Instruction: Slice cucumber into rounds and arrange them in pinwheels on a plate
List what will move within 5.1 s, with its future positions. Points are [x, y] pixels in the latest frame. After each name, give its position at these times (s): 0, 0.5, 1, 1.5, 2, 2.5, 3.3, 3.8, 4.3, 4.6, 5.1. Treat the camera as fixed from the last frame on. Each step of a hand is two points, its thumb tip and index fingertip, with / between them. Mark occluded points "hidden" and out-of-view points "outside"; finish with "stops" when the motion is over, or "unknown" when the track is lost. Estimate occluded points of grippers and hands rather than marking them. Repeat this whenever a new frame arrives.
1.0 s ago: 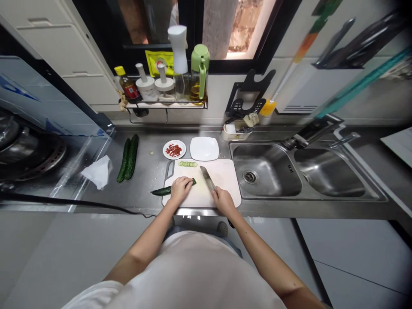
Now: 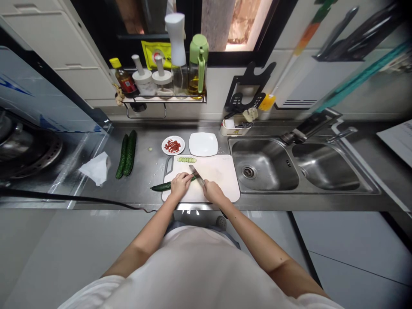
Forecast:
right hand: [205, 185]/[204, 185] [204, 186]/[203, 185] [206, 190]/[204, 188] [204, 187]/[201, 184] [205, 189]/[202, 187] [204, 188]/[200, 185] [202, 186]/[198, 183] [205, 192]/[202, 190] [198, 182]/[197, 179] [198, 181]/[196, 177] [204, 191]/[203, 189]

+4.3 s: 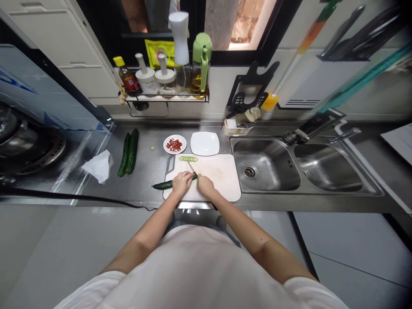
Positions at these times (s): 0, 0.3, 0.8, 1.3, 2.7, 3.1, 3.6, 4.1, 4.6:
kitchen knife with black handle: [196, 176] [196, 175] [201, 182] [204, 188] [213, 190] [214, 189] [214, 185] [215, 183] [215, 182]
round cucumber slice: hidden hidden hidden hidden [205, 179] [206, 180] [198, 164] [197, 160] [198, 159]
left hand: [192, 177]/[194, 175] [192, 177]/[194, 175] [192, 177]/[194, 175] [192, 176]/[194, 175] [202, 177]/[201, 173] [206, 180]/[206, 176] [198, 164]/[198, 163] [196, 158]/[196, 158] [194, 157]/[195, 158]
right hand: [200, 181]/[198, 178] [199, 180]/[197, 176] [205, 190]/[204, 188] [210, 197]/[208, 195] [218, 188]/[214, 182] [219, 191]/[214, 184] [222, 190]/[217, 183] stops

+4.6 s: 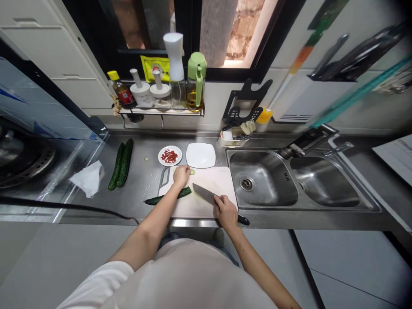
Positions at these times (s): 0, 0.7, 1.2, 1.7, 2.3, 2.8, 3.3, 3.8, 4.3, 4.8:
kitchen knife with black handle: [210, 197] [212, 192] [211, 191] [211, 191] [211, 191] [211, 191] [212, 191] [211, 191] [212, 191] [198, 200]
partly sliced cucumber: [167, 197] [170, 197] [169, 195] [150, 187] [150, 187] [150, 191] stops
round cucumber slice: [192, 172] [192, 172] [192, 172] [192, 172] [192, 172] [192, 172] [192, 172] [186, 186] [185, 189] [183, 189]
left hand: [189, 170]/[190, 171] [177, 200]/[180, 190] [175, 197]/[177, 187] [156, 184]/[152, 178] [158, 183]/[152, 178] [184, 176]/[184, 172] [191, 173]/[192, 170] [186, 184]/[189, 184] [185, 189]/[185, 185] [182, 190]/[183, 185]
right hand: [218, 204]/[214, 196] [219, 199]/[217, 198] [217, 199]/[216, 198] [216, 198]/[216, 198] [216, 198]/[216, 198] [217, 198]/[216, 198] [217, 198]/[216, 197] [217, 198]/[215, 197] [216, 200]/[215, 198] [206, 207]/[204, 207]

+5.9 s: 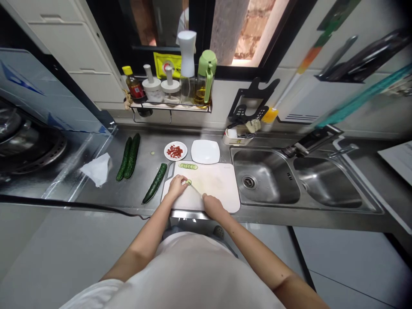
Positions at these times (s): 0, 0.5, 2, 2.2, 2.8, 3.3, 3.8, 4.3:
kitchen knife with black handle: [200, 193] [198, 192] [199, 190] [200, 191] [209, 195] [215, 192] stops
round cucumber slice: [189, 182] [189, 182] [189, 182] [189, 182] [189, 182] [185, 177] [178, 171] hidden
left hand: [187, 183]/[187, 181] [186, 183]/[187, 181] [187, 183]/[187, 181] [187, 183]/[187, 180] [188, 183]/[188, 180] [183, 177]/[184, 175] [176, 170]/[178, 169] [185, 167]/[185, 165]
right hand: [208, 202]/[204, 201] [207, 199]/[203, 198] [207, 194]/[205, 194] [209, 195]/[206, 195] [217, 203]/[215, 202] [221, 201]/[220, 200] stops

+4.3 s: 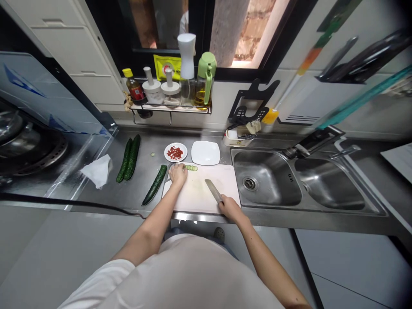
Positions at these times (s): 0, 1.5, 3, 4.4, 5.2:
kitchen knife with black handle: [216, 194] [213, 193] [201, 195] [200, 194] [200, 192]
round cucumber slice: [195, 168] [191, 186] stops
left hand: [185, 168]/[185, 167] [187, 185]/[188, 182] stops
right hand: [222, 202]/[220, 201] [219, 202]/[218, 199] [210, 205]/[206, 200] [208, 201]/[204, 198] [208, 198]/[204, 196]

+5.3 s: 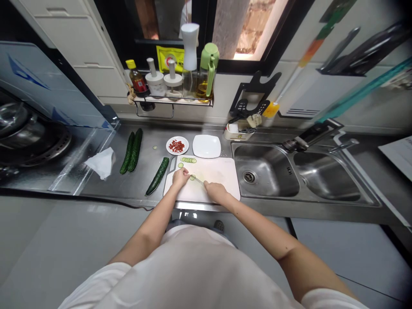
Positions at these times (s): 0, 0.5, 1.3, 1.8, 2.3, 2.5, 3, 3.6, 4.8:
kitchen knife with black handle: [202, 183] [204, 185] [220, 178] stops
round cucumber slice: [192, 178] [192, 177] [194, 177] [194, 177] [185, 168] [182, 167] [181, 166] [184, 165] hidden
left hand: [189, 175]/[188, 173] [188, 176]/[188, 173] [192, 176]/[191, 176] [194, 178]/[193, 178] [186, 168]/[184, 168] [181, 167]/[180, 167] [178, 167]/[178, 166] [185, 164]/[186, 162] [193, 161]/[194, 159]
right hand: [210, 187]/[206, 186] [213, 192]/[209, 189] [223, 186]/[223, 183] stops

